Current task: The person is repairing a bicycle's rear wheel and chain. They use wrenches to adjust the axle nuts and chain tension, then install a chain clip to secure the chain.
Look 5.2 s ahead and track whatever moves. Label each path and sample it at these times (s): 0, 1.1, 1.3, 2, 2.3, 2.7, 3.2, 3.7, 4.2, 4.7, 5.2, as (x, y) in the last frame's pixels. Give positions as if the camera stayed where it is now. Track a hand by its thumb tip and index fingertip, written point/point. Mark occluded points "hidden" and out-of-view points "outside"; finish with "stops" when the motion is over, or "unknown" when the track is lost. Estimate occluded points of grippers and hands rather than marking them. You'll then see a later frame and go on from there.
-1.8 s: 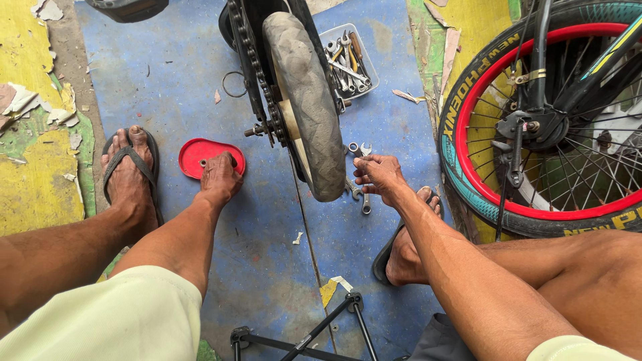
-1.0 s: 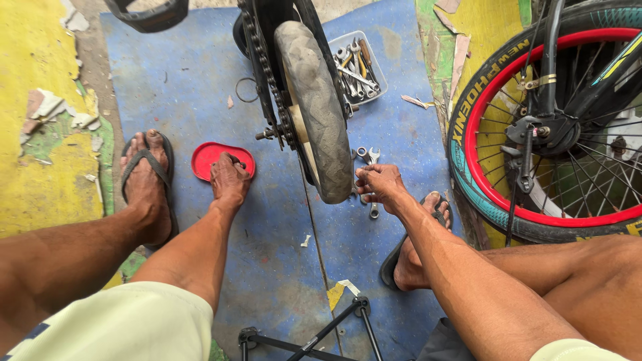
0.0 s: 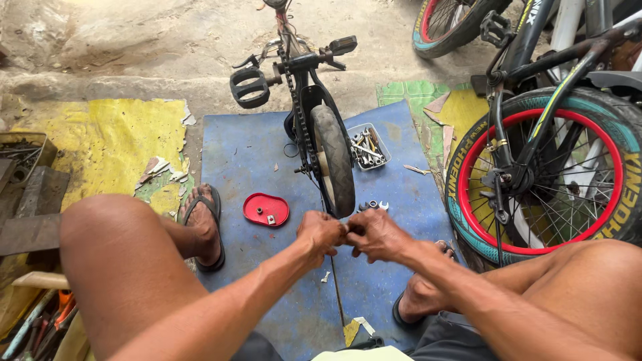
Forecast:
small metal axle nut: (346, 229) hidden hidden (360, 158) (360, 159) (361, 160) (361, 160) (363, 160) hidden hidden hidden
left hand: (350, 225)/(343, 230) (313, 114)/(309, 131) (313, 117)/(310, 137) (335, 128)/(319, 144) (337, 136)/(329, 150) stops
right hand: (345, 237)/(345, 239) (354, 26)/(353, 29) (373, 109)/(369, 104) (365, 160)/(362, 156) (365, 161)/(361, 155) (366, 160)/(362, 155) (361, 150)/(366, 169) (365, 154)/(365, 158) (361, 147)/(371, 169) (371, 146)/(370, 163) (363, 153)/(365, 162)

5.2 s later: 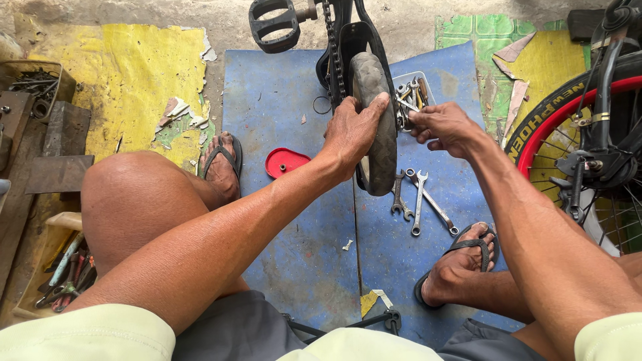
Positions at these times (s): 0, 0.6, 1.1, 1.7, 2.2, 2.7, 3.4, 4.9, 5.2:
left hand: (385, 97)/(367, 109) (384, 96)/(367, 109) (385, 95)/(365, 106) (385, 96)/(363, 106) (385, 96)/(366, 109) (384, 96)/(364, 108) (386, 96)/(365, 107) (324, 125)/(339, 138) (324, 124)/(338, 143)

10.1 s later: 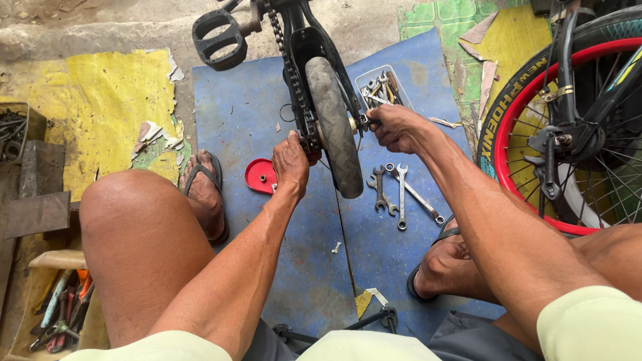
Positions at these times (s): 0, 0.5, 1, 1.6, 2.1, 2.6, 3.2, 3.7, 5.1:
left hand: (290, 130)/(312, 147) (292, 131)/(313, 144) (287, 137)/(286, 145) (289, 148)/(285, 141) (281, 131)/(298, 140) (287, 128)/(303, 138) (292, 127)/(290, 130) (301, 132)/(302, 132) (309, 123)/(312, 115)
right hand: (367, 114)/(375, 125) (366, 111)/(372, 127) (355, 112)/(361, 130) (352, 108)/(357, 132) (357, 121)/(354, 130) (385, 100)/(375, 127) (422, 98)/(430, 108) (452, 154)/(462, 160) (437, 224)/(439, 214)

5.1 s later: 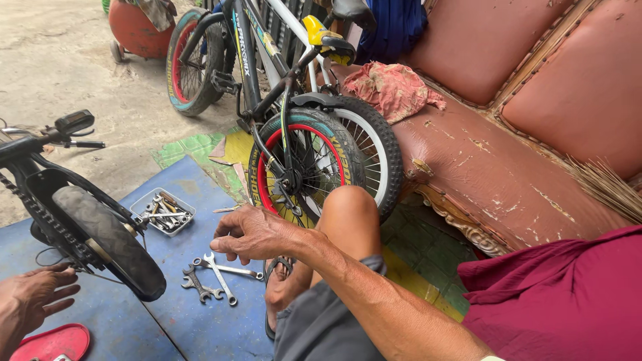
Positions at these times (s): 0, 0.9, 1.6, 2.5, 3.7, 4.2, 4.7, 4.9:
left hand: (82, 255)/(85, 249) (85, 259)/(85, 256) (81, 268)/(75, 263) (19, 208)/(13, 190) (72, 263)/(75, 262) (81, 263)/(73, 257) (79, 265)/(68, 260) (80, 265)/(68, 259)
right hand: (216, 247)/(221, 247) (219, 186)/(225, 189) (200, 220)/(208, 220) (205, 223)/(213, 222) (235, 252)/(241, 248) stops

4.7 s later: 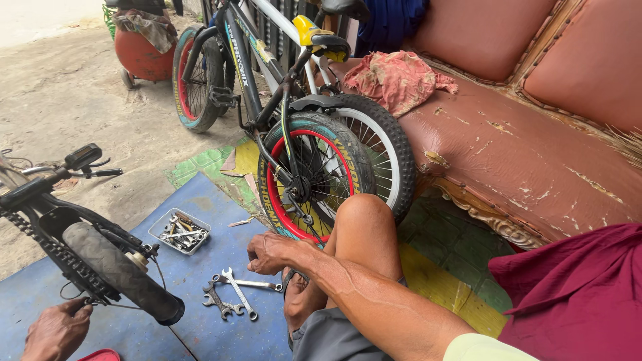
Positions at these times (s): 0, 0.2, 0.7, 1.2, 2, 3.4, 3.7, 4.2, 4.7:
small black bicycle: (72, 230) (72, 230) (72, 230) (72, 230) (72, 230) (63, 234) (62, 234) (47, 239) (61, 233)
square metal axle washer: outside outside outside outside outside (87, 325) (89, 312) (96, 308) (90, 312)
left hand: (101, 295)/(92, 289) (103, 294)/(92, 289) (105, 288)/(108, 281) (104, 298)/(102, 287) outside (89, 332)/(88, 325) (102, 313)/(94, 306) (114, 311)/(102, 301) (102, 318)/(93, 310)
right hand: (252, 267)/(257, 263) (252, 269)/(258, 264) (246, 273)/(253, 270) (213, 245)/(220, 246) (191, 257)/(199, 265) (174, 244)/(177, 247) (175, 242)/(179, 245) (176, 240)/(179, 242) (173, 245)/(176, 246)

